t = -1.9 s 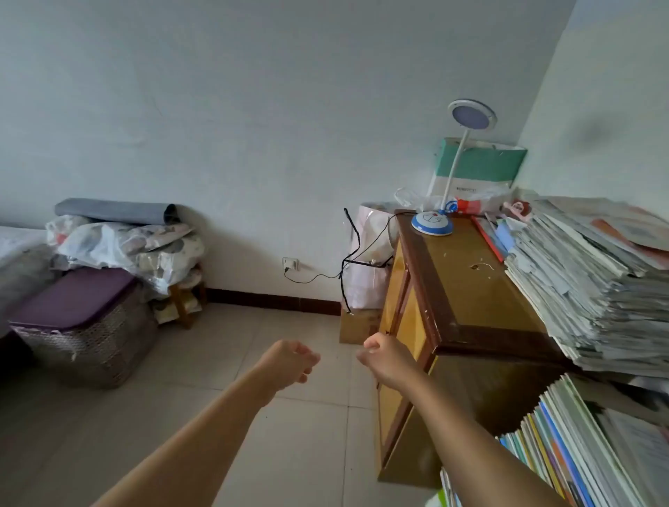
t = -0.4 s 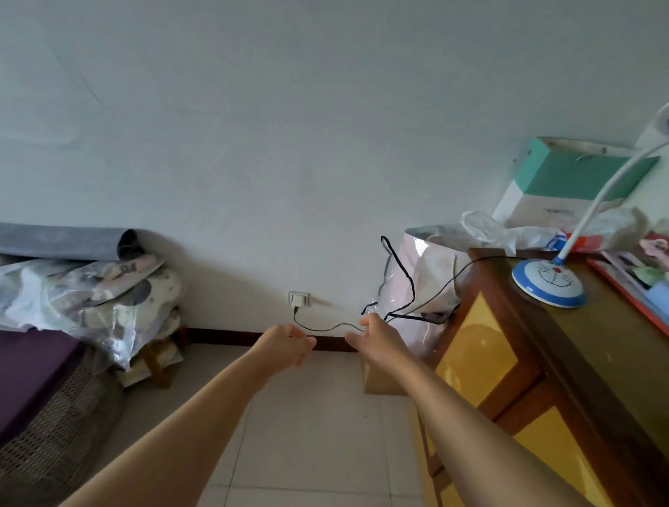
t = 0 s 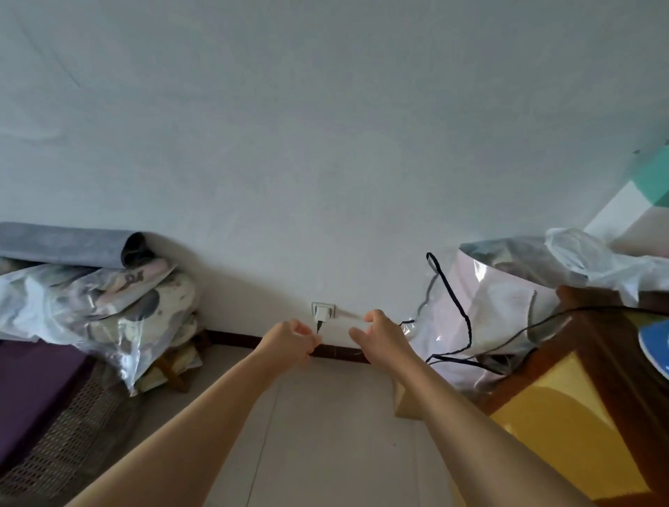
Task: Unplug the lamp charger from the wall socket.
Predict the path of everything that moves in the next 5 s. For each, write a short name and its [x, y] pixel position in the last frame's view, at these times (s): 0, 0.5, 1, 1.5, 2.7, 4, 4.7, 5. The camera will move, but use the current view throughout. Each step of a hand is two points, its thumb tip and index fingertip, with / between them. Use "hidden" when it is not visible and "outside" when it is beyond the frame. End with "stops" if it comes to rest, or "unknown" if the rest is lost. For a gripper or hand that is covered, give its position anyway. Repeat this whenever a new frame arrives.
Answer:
white lamp charger plug: [322, 313] [322, 313] [322, 313] [322, 313] [321, 319] [309, 239] [328, 213] [328, 189]
black lamp cable: [500, 346] [500, 346] [500, 346] [500, 346] [327, 356] [328, 283] [347, 310] [365, 333]
left hand: [318, 338]/[313, 339] [310, 288]/[308, 291] [311, 290]/[310, 290] [315, 307]/[313, 309] [317, 319]/[317, 323] [309, 242]/[309, 243] [320, 211]/[329, 219] [319, 186]/[333, 203]
right hand: [351, 326]/[365, 315] [332, 293]/[345, 291] [323, 298]/[334, 299] [323, 314]/[331, 315] [322, 318]/[322, 320] [313, 233]/[315, 230] [358, 238]/[346, 222] [352, 314]/[340, 276]

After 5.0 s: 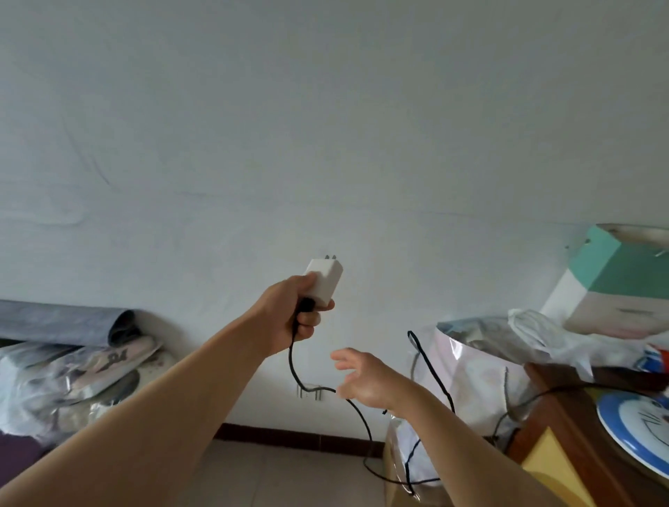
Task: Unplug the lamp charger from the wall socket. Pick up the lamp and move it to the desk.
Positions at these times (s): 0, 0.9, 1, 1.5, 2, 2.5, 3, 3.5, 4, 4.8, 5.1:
white lamp charger plug: [322, 281] [330, 277] [339, 275] [380, 284] [455, 251] [460, 201] [499, 274] [608, 266] [571, 257] [613, 328] [633, 335]
black lamp cable: [353, 406] [386, 278] [393, 275] [437, 229] [547, 198] [469, 283] [537, 346] [612, 332] [554, 304] [646, 286] [652, 293]
left hand: [315, 279]/[326, 292] [348, 274]/[353, 293] [362, 271]/[364, 287] [406, 297]/[406, 298] [487, 251]/[478, 262] [485, 185]/[492, 206] [538, 288]/[523, 287] [668, 264]/[626, 283] [608, 264]/[591, 268] [637, 347]/[640, 333] [658, 353]/[650, 343]
right hand: [341, 390]/[330, 353] [399, 300]/[392, 321] [398, 298]/[391, 317] [455, 228]/[462, 248] [559, 229]/[540, 208] [535, 382]/[528, 381] [582, 339]/[592, 364] [608, 300]/[602, 307] [625, 298]/[650, 314] outside outside

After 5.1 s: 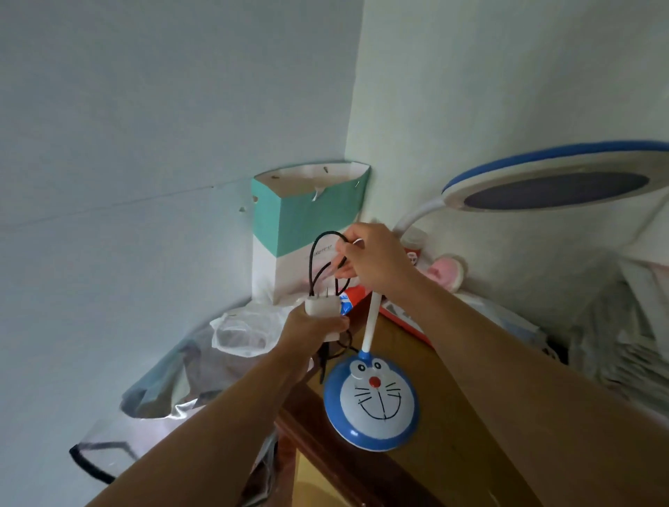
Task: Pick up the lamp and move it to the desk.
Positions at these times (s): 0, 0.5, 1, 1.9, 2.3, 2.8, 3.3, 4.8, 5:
blue and white Doraemon desk lamp: [371, 400] [371, 400] [371, 400] [392, 456] outside outside hidden hidden hidden
white lamp charger plug: [324, 316] [319, 318] [309, 329] [321, 339] [304, 419] outside hidden hidden hidden
black lamp cable: [322, 261] [320, 268] [306, 275] [326, 273] [325, 332] outside hidden hidden hidden
left hand: [347, 327]/[339, 312] [346, 325]/[336, 318] [337, 333]/[322, 325] [352, 350]/[339, 337] [342, 440]/[334, 414] outside unknown
right hand: [344, 242]/[335, 249] [382, 303]/[389, 313] [366, 288]/[368, 289] [392, 308]/[398, 308] [415, 404]/[420, 409] outside unknown

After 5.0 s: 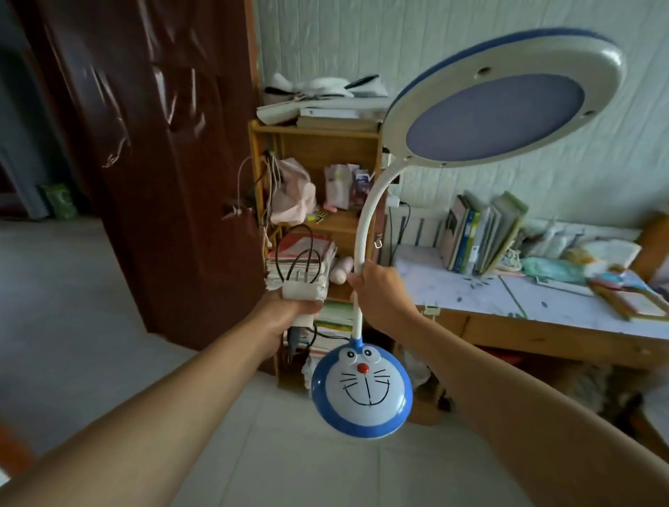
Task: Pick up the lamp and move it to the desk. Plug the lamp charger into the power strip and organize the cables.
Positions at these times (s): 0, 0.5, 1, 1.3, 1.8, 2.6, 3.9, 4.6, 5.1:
blue and white Doraemon desk lamp: [362, 388] [458, 327] [463, 293] [453, 272] [443, 258] [430, 257] stops
white lamp charger plug: [301, 301] [410, 260] [424, 239] [424, 220] [420, 216] [417, 231] [415, 237] [418, 220] [404, 204]
black lamp cable: [300, 252] [408, 222] [424, 210] [425, 196] [419, 198] [415, 217] [416, 223] [420, 208] [418, 207]
left hand: [323, 310]/[315, 298] [431, 263]/[417, 254] [447, 237]/[423, 236] [438, 222]/[428, 216] [431, 216]/[422, 215] [424, 233]/[418, 230] [423, 238]/[414, 235] [426, 223]/[421, 218] [414, 205]/[403, 202]
right hand: [353, 274]/[358, 280] [451, 234]/[454, 245] [459, 218]/[459, 227] [452, 206]/[452, 214] [442, 206]/[441, 212] [424, 218]/[423, 222] [425, 237]/[425, 232] [420, 201]/[413, 201] [426, 207]/[427, 213]

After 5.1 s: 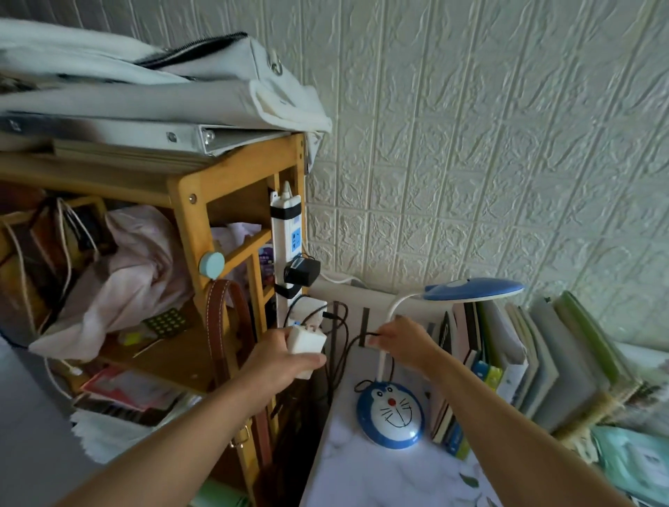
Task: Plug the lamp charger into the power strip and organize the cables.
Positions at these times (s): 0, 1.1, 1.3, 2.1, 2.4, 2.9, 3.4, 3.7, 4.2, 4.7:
white lamp charger plug: [305, 347] [296, 286] [290, 276] [305, 255] [324, 246] [319, 244] [316, 243] [309, 242] [303, 241] [310, 243]
black lamp cable: [349, 346] [352, 253] [357, 272] [332, 366] [354, 340] [378, 340] [373, 337] [370, 334] [359, 334] [366, 338]
left hand: [326, 356]/[311, 336] [313, 271]/[301, 258] [309, 260]/[297, 248] [301, 240]/[310, 241] [305, 246]/[304, 239] [293, 260]/[287, 249] [297, 260]/[292, 249] [298, 258]/[291, 245] [299, 253]/[291, 240] [307, 263]/[299, 243]
right hand: [373, 339]/[377, 349] [387, 257]/[377, 264] [398, 280]/[383, 273] [310, 264]/[314, 267] [329, 245]/[333, 245] [322, 242]/[325, 234] [319, 242]/[322, 234] [313, 240]/[316, 232] [307, 241]/[314, 234] [337, 244]/[356, 226]

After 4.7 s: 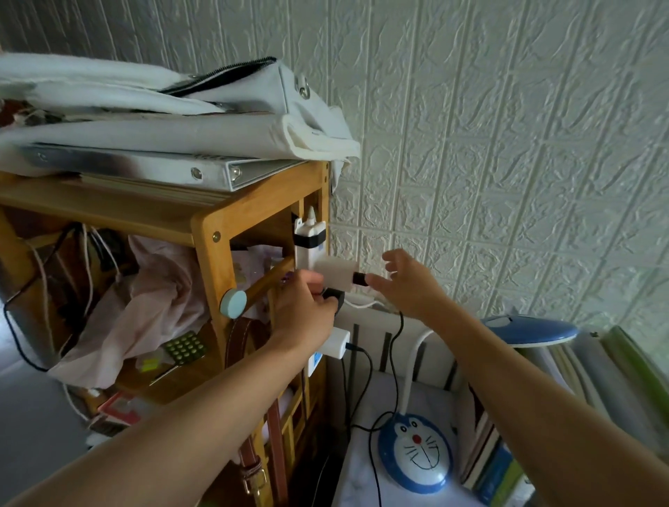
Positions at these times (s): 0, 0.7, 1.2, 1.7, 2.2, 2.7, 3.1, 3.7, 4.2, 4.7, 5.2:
black lamp cable: [395, 382] [399, 374] [401, 384] [386, 424] [386, 424] [379, 422] [367, 410] [382, 398] stops
left hand: [331, 295]/[323, 272] [346, 292]/[356, 264] [349, 291]/[357, 262] [352, 349]/[372, 300] [352, 429]/[378, 401] [346, 472]/[368, 436] [335, 492]/[356, 459] outside/[370, 496] [321, 506]/[332, 482] outside/[331, 482] [352, 499]/[349, 456]
right hand: [364, 274]/[382, 253] [374, 280]/[369, 280] [373, 278]/[370, 276] [383, 356]/[410, 322] [395, 416]/[409, 380] [375, 413]/[370, 420] [356, 410]/[352, 414] [376, 470]/[372, 469] [344, 470]/[339, 468] [351, 477]/[338, 448] [376, 465]/[371, 452]

